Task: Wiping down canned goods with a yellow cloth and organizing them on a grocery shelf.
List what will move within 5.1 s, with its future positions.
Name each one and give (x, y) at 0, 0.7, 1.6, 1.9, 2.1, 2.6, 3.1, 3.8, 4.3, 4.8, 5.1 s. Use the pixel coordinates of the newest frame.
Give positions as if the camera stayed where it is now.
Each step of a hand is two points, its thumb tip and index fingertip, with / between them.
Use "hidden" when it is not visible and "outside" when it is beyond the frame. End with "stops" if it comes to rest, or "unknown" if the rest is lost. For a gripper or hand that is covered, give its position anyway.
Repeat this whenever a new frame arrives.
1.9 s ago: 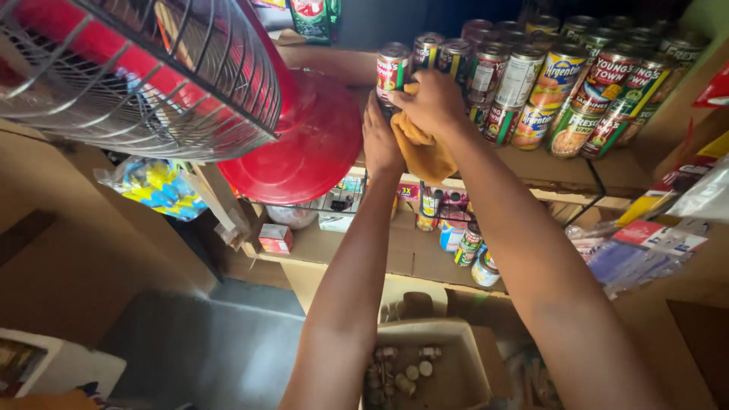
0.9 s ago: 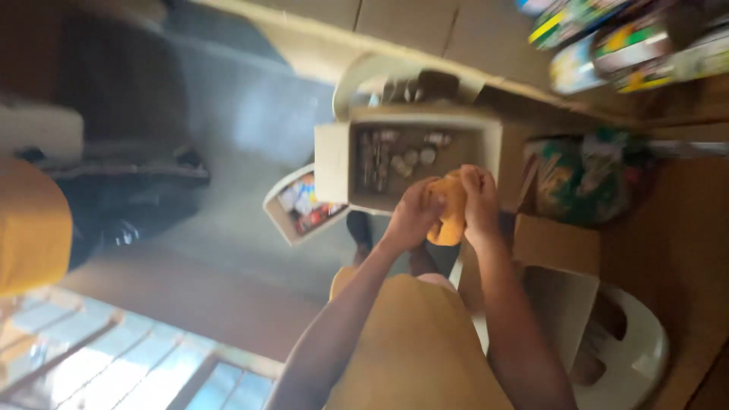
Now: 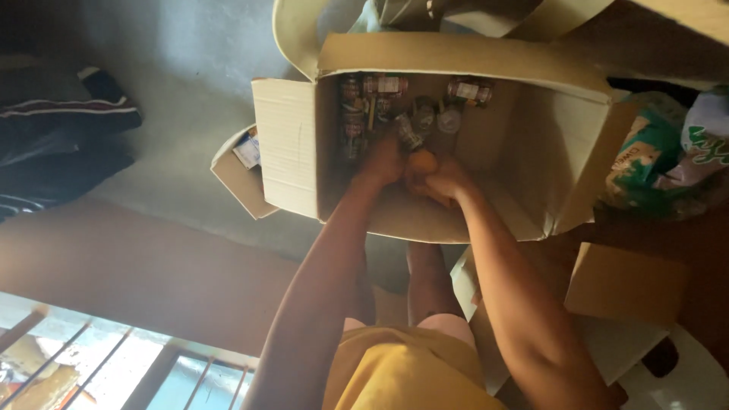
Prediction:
yellow cloth: (423, 163) (430, 143) hidden hidden hidden hidden hidden hidden hidden hidden hidden
green-label sardine can: (408, 132) (415, 117) hidden hidden hidden hidden hidden hidden hidden hidden hidden
left hand: (407, 155)/(400, 122) (411, 130)/(418, 104) unknown
right hand: (416, 181)/(419, 158) (423, 145)/(429, 131) unknown

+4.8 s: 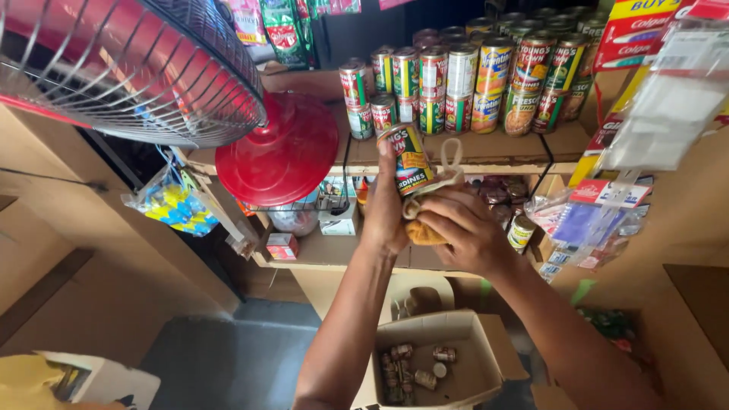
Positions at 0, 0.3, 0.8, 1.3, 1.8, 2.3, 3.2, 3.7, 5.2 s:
yellow cloth: (428, 222) (459, 209) (473, 214) (449, 183) (452, 188) (431, 221) (424, 216) (445, 214) (447, 187)
green-label sardine can: (408, 159) (396, 164) (431, 211) (420, 187) (415, 182) (390, 171) (389, 162) (390, 166) (402, 187)
left hand: (378, 150)/(426, 156) (364, 153)/(406, 143) (400, 176)/(439, 181) (441, 210)/(410, 164) (425, 197)/(413, 150) (376, 155)/(409, 156) (358, 147)/(402, 152) (361, 157)/(393, 134) (432, 213)/(412, 161)
right hand: (428, 228)/(422, 215) (462, 205)/(465, 193) (460, 196)/(459, 153) (426, 185)/(431, 165) (432, 179)/(438, 166) (414, 230)/(430, 184) (432, 223)/(399, 197) (438, 201)/(437, 186) (436, 147)/(429, 137)

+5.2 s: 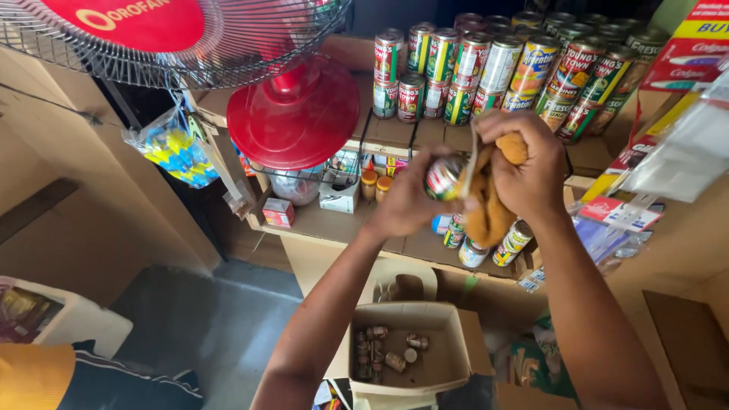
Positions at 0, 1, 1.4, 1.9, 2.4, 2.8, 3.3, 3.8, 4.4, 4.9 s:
yellow cloth: (492, 188) (423, 164) (420, 153) (419, 152) (415, 150) (417, 154) (424, 184) (420, 332) (418, 381) (401, 386)
red-label sardine can: (388, 56) (388, 56) (388, 56) (385, 69) (384, 67) (386, 65) (395, 77) stops
green-label sardine can: (448, 179) (434, 78) (416, 70) (413, 70) (411, 69) (413, 68) (422, 81) stops
left hand: (471, 211)/(459, 155) (435, 85)/(413, 42) (379, 77)/(351, 63) (385, 83)/(375, 77) (387, 79)/(374, 74) (390, 78)/(368, 65) (388, 88)/(357, 65) (415, 327)/(405, 313) (405, 384)/(404, 380) (377, 369)/(377, 355)
right hand: (490, 144)/(486, 133) (413, 106)/(428, 82) (399, 91)/(431, 72) (395, 91)/(424, 81) (397, 92)/(422, 83) (403, 97)/(425, 92) (433, 141)/(449, 135) (425, 300)/(428, 298) (410, 377)/(425, 367) (396, 378)/(408, 376)

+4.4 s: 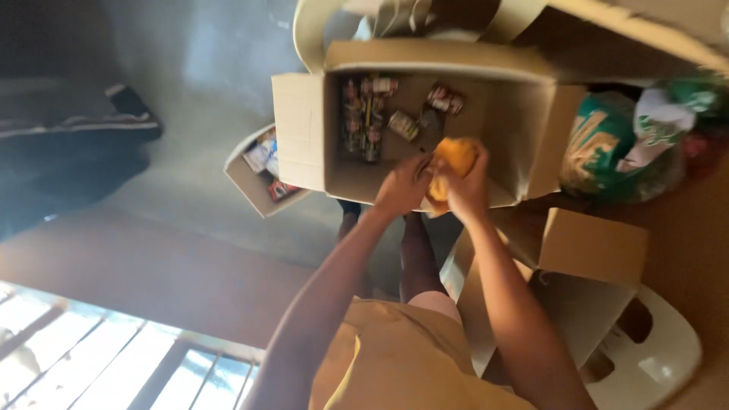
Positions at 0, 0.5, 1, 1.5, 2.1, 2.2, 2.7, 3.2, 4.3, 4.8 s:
yellow cloth: (451, 166) (420, 150) (417, 157) (473, 136) hidden hidden hidden hidden hidden hidden
red Young's Town sardine can: hidden hidden (375, 112) (447, 115) hidden hidden hidden hidden hidden hidden
left hand: (428, 168)/(427, 154) (384, 112)/(385, 91) (382, 118)/(383, 101) (461, 143)/(442, 81) unknown
right hand: (440, 162)/(468, 142) (413, 141)/(432, 132) (413, 149)/(422, 143) (500, 113)/(460, 98) unknown

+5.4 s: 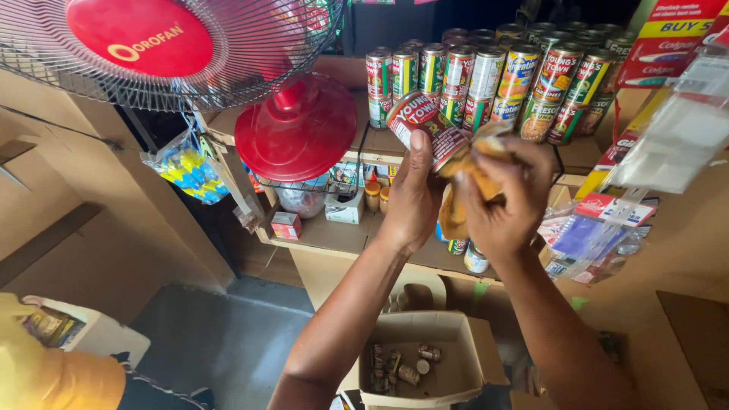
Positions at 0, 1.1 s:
yellow cloth: (478, 182) (488, 167)
red Young's Town sardine can: (427, 132) (444, 167)
left hand: (412, 137)/(449, 122) (460, 189)/(442, 136)
right hand: (461, 172)/(475, 161) (465, 162)/(484, 131)

